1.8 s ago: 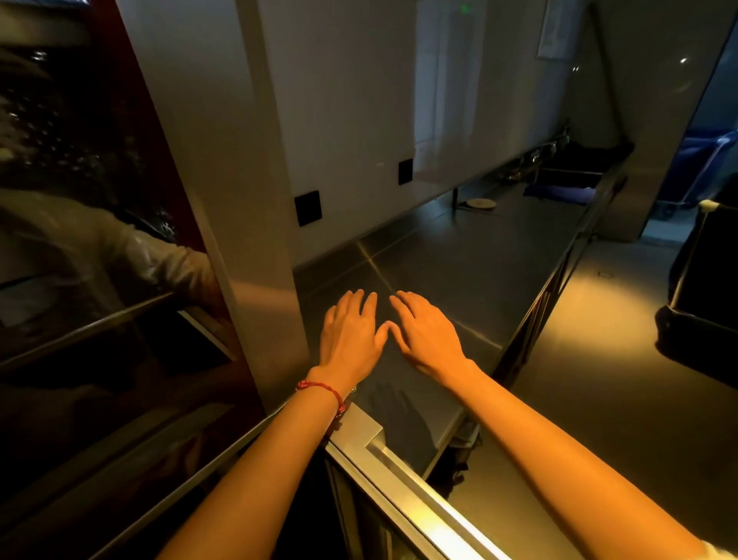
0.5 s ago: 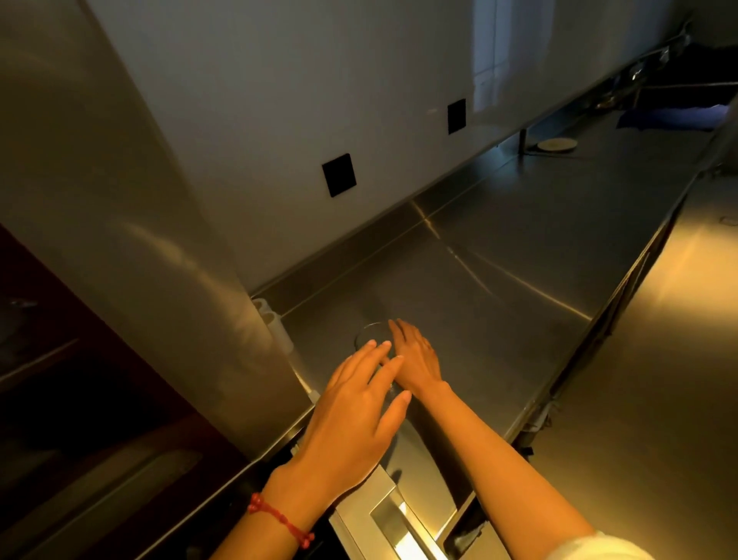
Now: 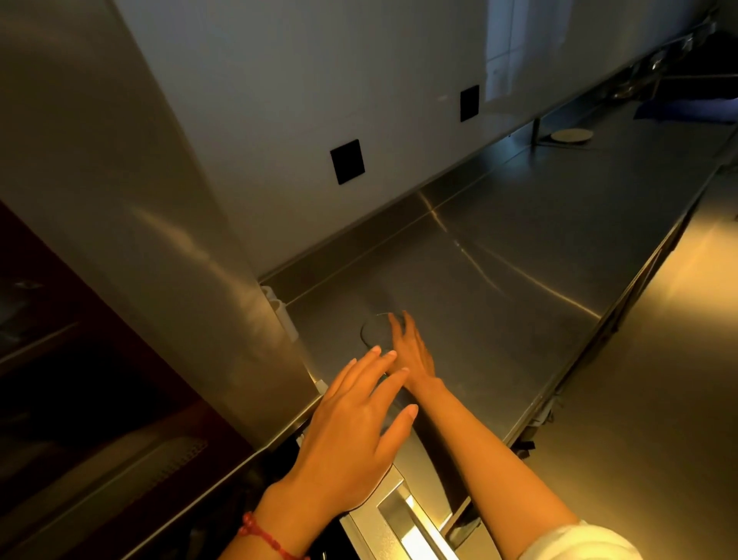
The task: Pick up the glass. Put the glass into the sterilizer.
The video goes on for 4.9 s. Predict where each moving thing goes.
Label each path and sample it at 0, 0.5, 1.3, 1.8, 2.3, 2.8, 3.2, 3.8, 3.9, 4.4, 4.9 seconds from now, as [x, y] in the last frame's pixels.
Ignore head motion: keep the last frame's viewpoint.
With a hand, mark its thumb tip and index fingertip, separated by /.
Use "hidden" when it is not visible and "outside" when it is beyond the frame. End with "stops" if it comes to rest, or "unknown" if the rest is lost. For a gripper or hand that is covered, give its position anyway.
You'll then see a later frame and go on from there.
clear drinking glass: [382, 336] [386, 337] [414, 330] [427, 332] [429, 377] [366, 522] outside outside outside outside outside
left hand: [416, 409]/[418, 353] [414, 409]/[417, 355] [416, 395]/[409, 344] [425, 389]/[399, 317] [410, 422]/[354, 316] outside/[308, 387] outside/[214, 504] outside outside outside outside
right hand: [375, 349]/[392, 311] [377, 349]/[395, 310] [393, 343]/[422, 284] [400, 339]/[434, 258] [386, 380]/[447, 254] [293, 546]/[386, 326] outside/[261, 450] outside outside outside outside

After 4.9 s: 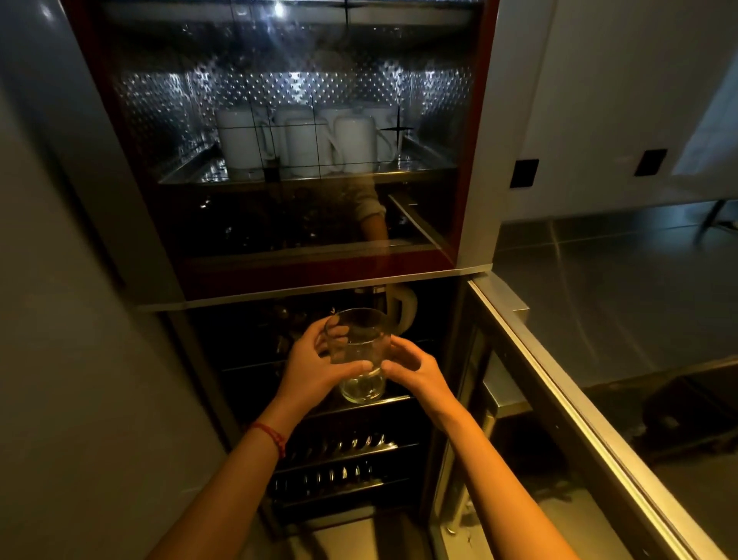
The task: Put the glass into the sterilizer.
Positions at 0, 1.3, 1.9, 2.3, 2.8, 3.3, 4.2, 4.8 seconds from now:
clear drinking glass: [360, 354] [355, 385] [348, 392] [351, 391] [348, 391] [346, 396] [328, 397] [318, 398]
left hand: [369, 365]/[341, 317] [357, 403]/[340, 363] [347, 412]/[332, 375] [347, 409]/[337, 374] [345, 409]/[330, 370] [349, 415]/[339, 373] [334, 415]/[325, 388] [325, 410]/[315, 390]
right hand: [375, 369]/[380, 340] [360, 413]/[361, 384] [354, 417]/[358, 388] [358, 411]/[362, 385] [356, 409]/[362, 382] [350, 411]/[355, 378] [321, 409]/[324, 371] [309, 405]/[316, 369]

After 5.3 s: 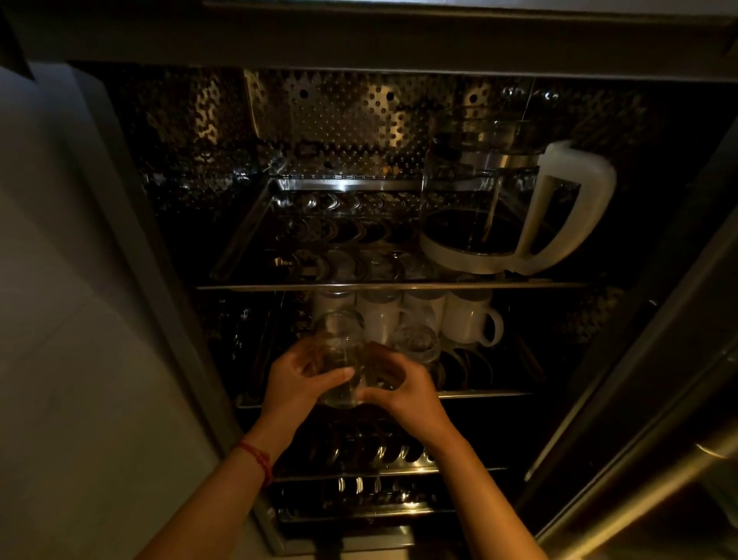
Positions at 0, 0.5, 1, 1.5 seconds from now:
right hand: [355, 394]/[364, 348] [343, 380]/[345, 346] [353, 376]/[349, 343] [347, 374]/[351, 367]

